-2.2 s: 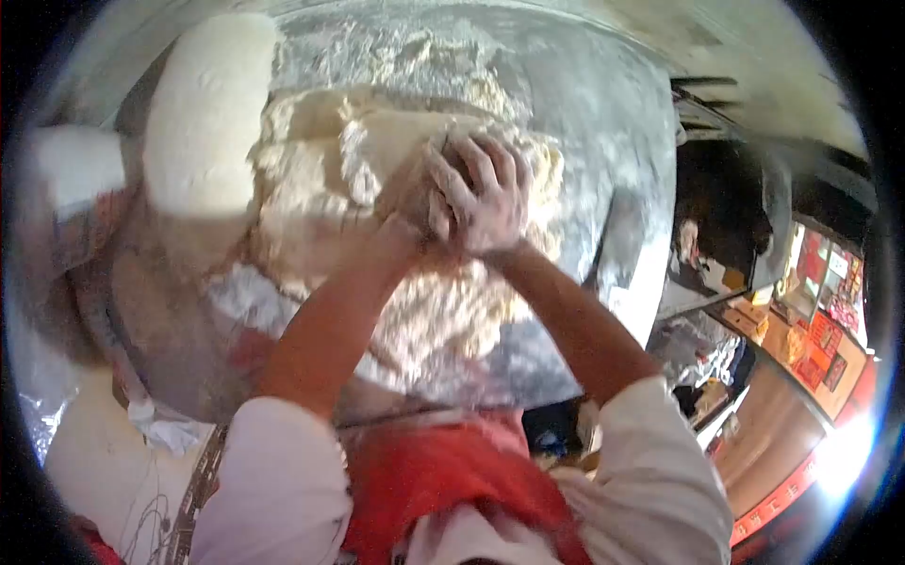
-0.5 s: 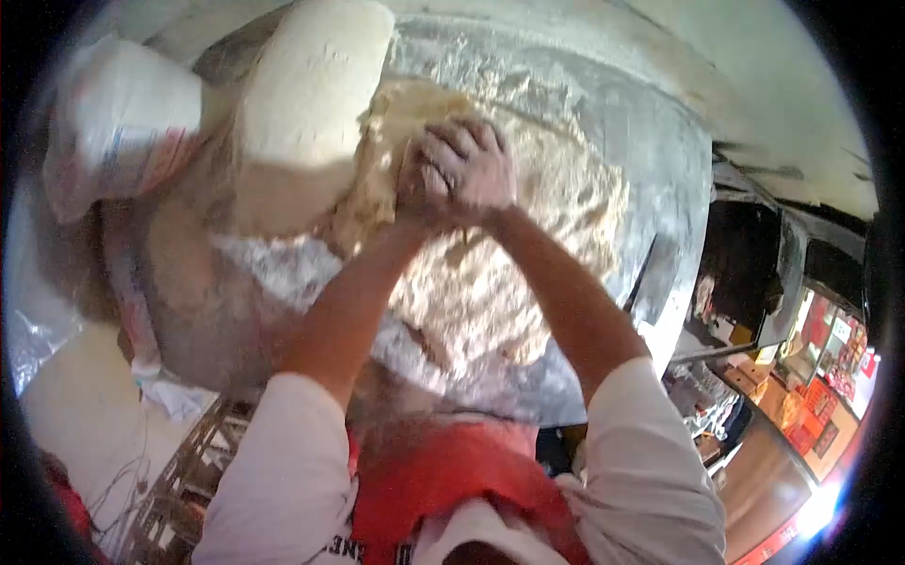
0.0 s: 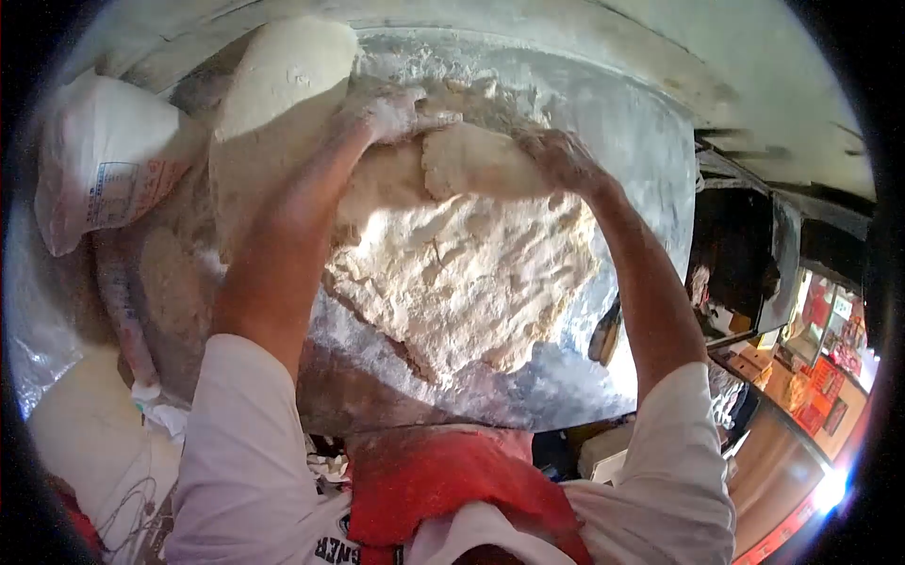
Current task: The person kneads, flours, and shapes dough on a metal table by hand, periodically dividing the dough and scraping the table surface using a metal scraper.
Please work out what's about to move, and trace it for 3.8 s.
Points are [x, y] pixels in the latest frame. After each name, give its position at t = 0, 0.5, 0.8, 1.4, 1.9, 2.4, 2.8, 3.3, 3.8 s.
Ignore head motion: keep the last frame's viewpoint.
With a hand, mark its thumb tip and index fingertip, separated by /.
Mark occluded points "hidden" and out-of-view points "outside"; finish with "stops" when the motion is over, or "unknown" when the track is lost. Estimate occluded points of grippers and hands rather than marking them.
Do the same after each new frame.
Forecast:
large kneaded dough mass: [460, 247] [458, 285] [457, 293] [457, 291] [455, 275] [452, 270] [452, 277] [463, 267] [465, 277]
left hand: [427, 119]/[407, 103] [395, 335]/[400, 308] [386, 349]/[386, 315] [415, 322]/[389, 298] [466, 286]/[471, 258] [410, 290]/[399, 246] [516, 327]/[518, 276] [428, 273]/[465, 246] [455, 229]/[451, 190]
right hand: [520, 144]/[509, 137] [511, 335]/[537, 302] [504, 370]/[516, 352] [527, 324]/[553, 271] [447, 337]/[450, 290] [374, 310]/[359, 273] [464, 324]/[471, 280] [431, 327]/[424, 299] [498, 238]/[503, 198]

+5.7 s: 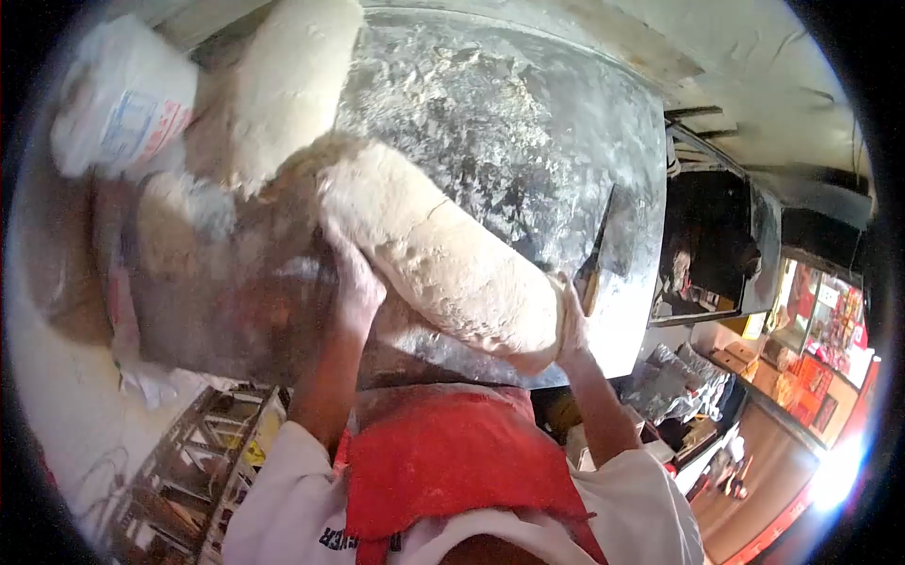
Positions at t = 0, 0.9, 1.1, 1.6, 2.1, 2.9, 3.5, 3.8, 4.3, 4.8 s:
large kneaded dough mass: [441, 257] [485, 202] [485, 205] [483, 205] [471, 216] stops
metal cleaver-style scraper with wooden handle: [608, 234] [613, 229] [650, 274] [583, 296] [542, 353] [378, 364] [328, 347] [301, 350] [257, 290] [342, 351]
left hand: [321, 215]/[357, 193] [499, 276]/[496, 217] [495, 270]/[494, 213] [459, 284]/[446, 230] [385, 410]/[390, 380] [233, 299]/[229, 264] [188, 313]/[175, 287] stops
right hand: [566, 296]/[551, 277] [599, 275]/[618, 258] [627, 305]/[632, 298] [580, 346]/[569, 337] [523, 388]/[529, 379] [362, 387]/[367, 381] [329, 374]/[333, 369] [343, 392]/[349, 383] [307, 335]/[309, 315] [358, 399]/[373, 392]

